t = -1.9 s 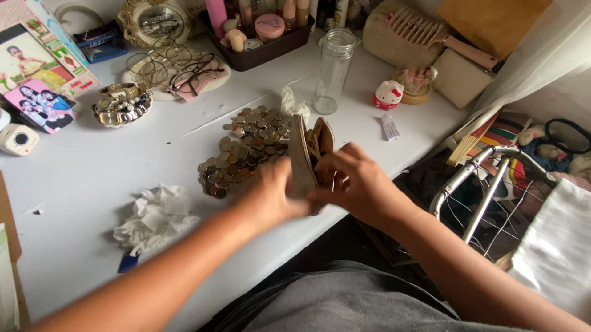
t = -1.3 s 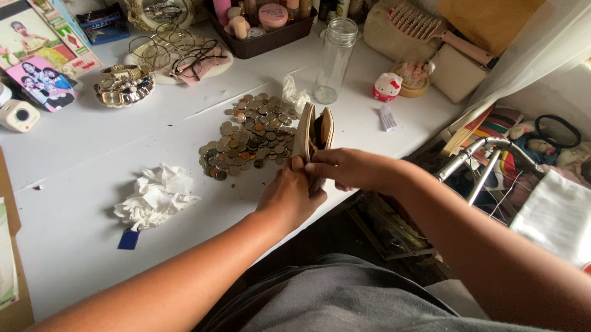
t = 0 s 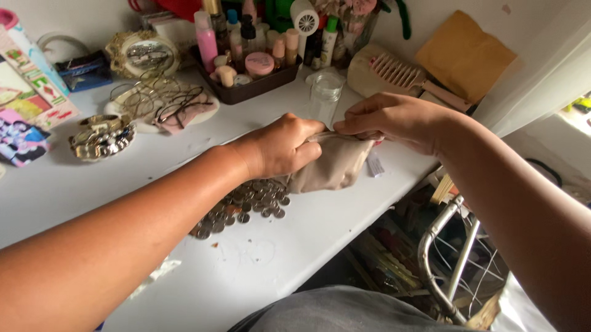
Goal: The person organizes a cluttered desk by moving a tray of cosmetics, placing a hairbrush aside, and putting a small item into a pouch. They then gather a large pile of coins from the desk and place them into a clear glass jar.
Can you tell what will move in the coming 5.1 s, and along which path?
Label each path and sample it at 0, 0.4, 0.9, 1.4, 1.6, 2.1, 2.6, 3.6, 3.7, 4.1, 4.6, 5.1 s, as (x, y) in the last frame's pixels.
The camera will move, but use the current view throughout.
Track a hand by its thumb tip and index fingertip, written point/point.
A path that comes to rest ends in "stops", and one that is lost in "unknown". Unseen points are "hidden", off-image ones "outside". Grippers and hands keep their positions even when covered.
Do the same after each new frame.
beige zip pouch: (332, 162) (336, 137) outside (317, 56) (316, 56) (320, 59) (325, 60) (345, 59) (346, 56) (347, 46) (365, 39) (346, 50)
pink hairbrush: (414, 80) (414, 80) (414, 80) (414, 80) (414, 80) (414, 80) (414, 80) (414, 80) (414, 80) (414, 80) (414, 80) (413, 68)
cream cosmetic bag with pink charm: (374, 76) (374, 76) (374, 76) (374, 76) (374, 76) (374, 76) (374, 76) (367, 64) (368, 60) (367, 57) (381, 51) (384, 51)
flat white tissue: hidden (327, 64) (327, 64) (320, 76) (317, 80) (311, 89) (350, 88) (376, 68) (377, 67) (372, 60) (393, 62) (437, 75)
left hand: (316, 147)/(312, 143) (313, 105)/(319, 107) outside (312, 28)/(312, 23) (311, 31)/(310, 24) (312, 37)/(313, 30) (320, 39)/(323, 35) (342, 43)/(353, 34) (343, 42)/(355, 33) (342, 27)/(353, 19) (362, 46)/(366, 29) (403, 67)/(399, 69)
right hand: (343, 128)/(339, 131) (384, 89)/(381, 100) (385, 36)/(379, 37) (336, 80)/(334, 76) (327, 91)/(329, 78) (328, 102)/(328, 99) (357, 80)/(347, 67) (373, 58)/(370, 42) (376, 55)/(373, 40) (378, 56)/(370, 48) (400, 57)/(390, 55) (436, 87)/(441, 84)

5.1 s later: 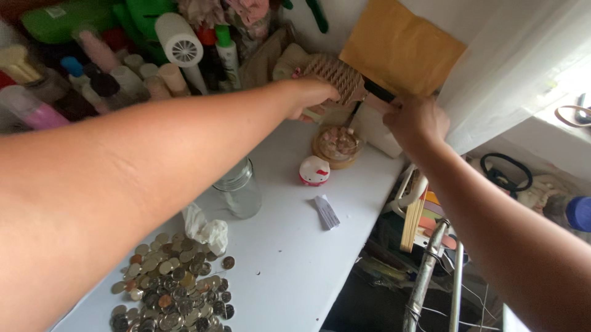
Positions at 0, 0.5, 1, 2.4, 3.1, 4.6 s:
pink hairbrush: (356, 85) (336, 68) (341, 75) stops
cream cosmetic bag with pink charm: (309, 81) (325, 101) (313, 110) stops
flat white tissue: (386, 109) (368, 114) (366, 174) (367, 194) outside outside
small paper slip: (326, 212) (326, 212) (326, 212) (283, 224) outside outside
left hand: (340, 97)/(337, 95) (317, 81)/(316, 80) (316, 117)/(320, 120) (286, 264)/(288, 244) outside outside
right hand: (388, 118)/(395, 109) (363, 85)/(369, 78) (351, 155)/(357, 145) (368, 192)/(378, 178) outside outside

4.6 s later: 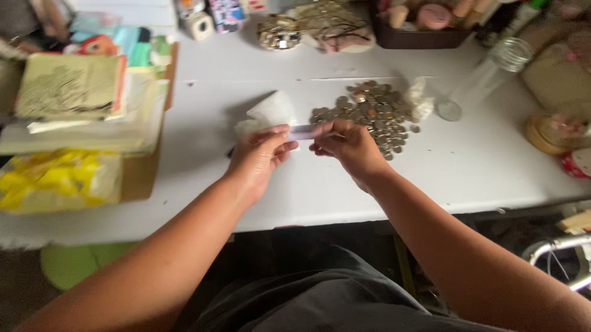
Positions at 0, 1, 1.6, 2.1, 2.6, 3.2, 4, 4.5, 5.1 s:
clear glass jar: (482, 79) (482, 79) (482, 79) (482, 79) (482, 79) (482, 79) (482, 79) (482, 79) (404, 119)
flat white tissue: (272, 110) (272, 110) (287, 102) (240, 92) (195, 81) (248, 103) (253, 100) (244, 102) (244, 102)
small paper slip: (303, 133) (289, 79) (289, 79) (258, 83) (273, 135) stops
small twisted white tissue: (419, 100) (418, 81) (309, 72) (276, 87) (253, 81) (143, 169) (291, 150) (327, 180) (327, 180)
large crumpled white tissue wad: (248, 131) (248, 131) (283, 129) (241, 109) (193, 100) (247, 131) (233, 119) (232, 131) (232, 131)
left hand: (281, 134)/(285, 128) (336, 133)/(333, 114) (297, 139)/(297, 108) (235, 115)/(240, 106) (189, 106)/(191, 95) (197, 85)/(216, 96) (267, 147)/(265, 135) (358, 137)/(363, 103) (416, 151)/(396, 106)
right hand: (318, 140)/(315, 136) (418, 86)/(412, 79) (327, 94)/(306, 84) (301, 96)/(277, 93) (286, 98)/(264, 91) (196, 217)/(188, 197) (305, 185)/(295, 160) (466, 77)/(543, 28) (440, 96)/(445, 74)

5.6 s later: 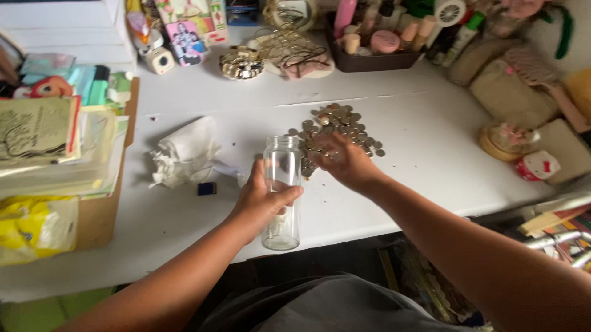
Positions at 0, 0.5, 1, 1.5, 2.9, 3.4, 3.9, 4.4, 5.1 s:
clear glass jar: (282, 192) (281, 216) (284, 209) (286, 178) (286, 181) (285, 180) (280, 178) (283, 168) (282, 167)
left hand: (304, 189)/(276, 163) (307, 193)/(284, 180) (315, 185)/(290, 177) (305, 199)/(290, 163) (294, 207)/(290, 167) (292, 206)/(285, 165) (291, 204)/(284, 163) (300, 191)/(291, 153) (303, 190)/(297, 149)
right hand: (310, 156)/(313, 142) (311, 151)/(313, 127) (321, 131)/(322, 117) (346, 116)/(341, 124) (327, 153)/(323, 166) (322, 158)/(316, 167) (324, 157)/(313, 163) (338, 156)/(356, 120) (340, 149)/(352, 141)

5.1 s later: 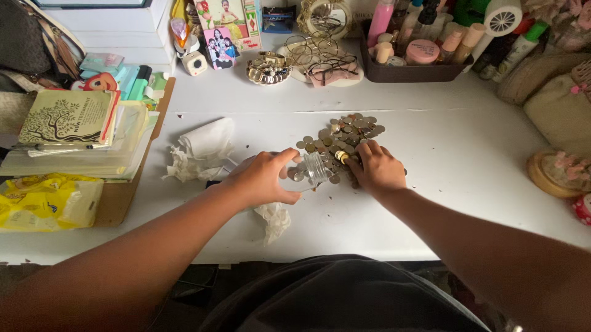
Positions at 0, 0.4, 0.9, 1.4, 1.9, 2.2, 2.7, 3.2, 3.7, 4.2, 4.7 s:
clear glass jar: (288, 175) (285, 176) (287, 182) (284, 183) stops
pile of coins: (346, 145) (345, 146) (359, 145) (339, 151) (330, 163) (332, 167) (329, 161) (326, 155) (333, 149) (333, 149) (337, 153)
left hand: (297, 201)/(296, 159) (294, 203)/(294, 162) (292, 207)/(293, 166) (294, 209)/(291, 171) (293, 208)/(286, 175) (293, 209)/(289, 175) (291, 208)/(290, 169) (290, 211)/(289, 174) (289, 209)/(289, 167) (291, 211)/(289, 171) (293, 210)/(292, 171)
right hand: (348, 161)/(362, 154) (351, 155)/(362, 160) (369, 127)/(362, 131) (350, 130)/(345, 139) (335, 164)/(330, 150) (335, 165)/(329, 150) (326, 166)/(321, 147) (332, 165)/(323, 150) (328, 157)/(316, 144) (362, 183)/(396, 159) (388, 175)/(388, 174)

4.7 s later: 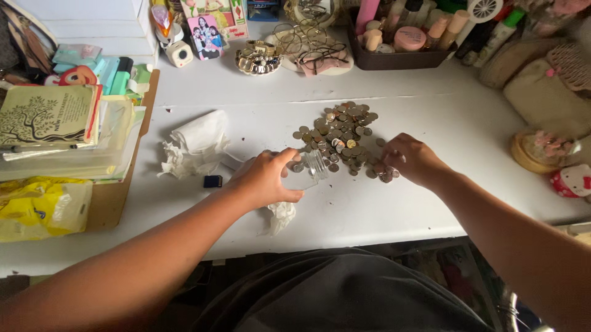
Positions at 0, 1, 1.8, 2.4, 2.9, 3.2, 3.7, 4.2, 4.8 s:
clear glass jar: (290, 174) (292, 172) (302, 178) (305, 185) (305, 184) (305, 184) (292, 170) (284, 166) (282, 156)
pile of coins: (344, 138) (341, 134) (335, 132) (335, 132) (335, 132) (335, 132) (335, 132) (335, 132) (332, 126)
left hand: (300, 198)/(296, 159) (301, 197)/(298, 158) (312, 204)/(317, 155) (312, 213)/(320, 160) (311, 211)/(315, 164) (311, 210)/(315, 163) (300, 195)/(300, 151) (294, 189)/(289, 147) (293, 177)/(280, 136)
right hand: (387, 159)/(386, 159) (381, 142)/(383, 146) (335, 151)/(329, 150) (333, 158)/(328, 156) (330, 168)/(326, 165) (328, 170)/(321, 165) (355, 145)/(348, 140) (351, 173)/(384, 146) (331, 150)/(342, 132)

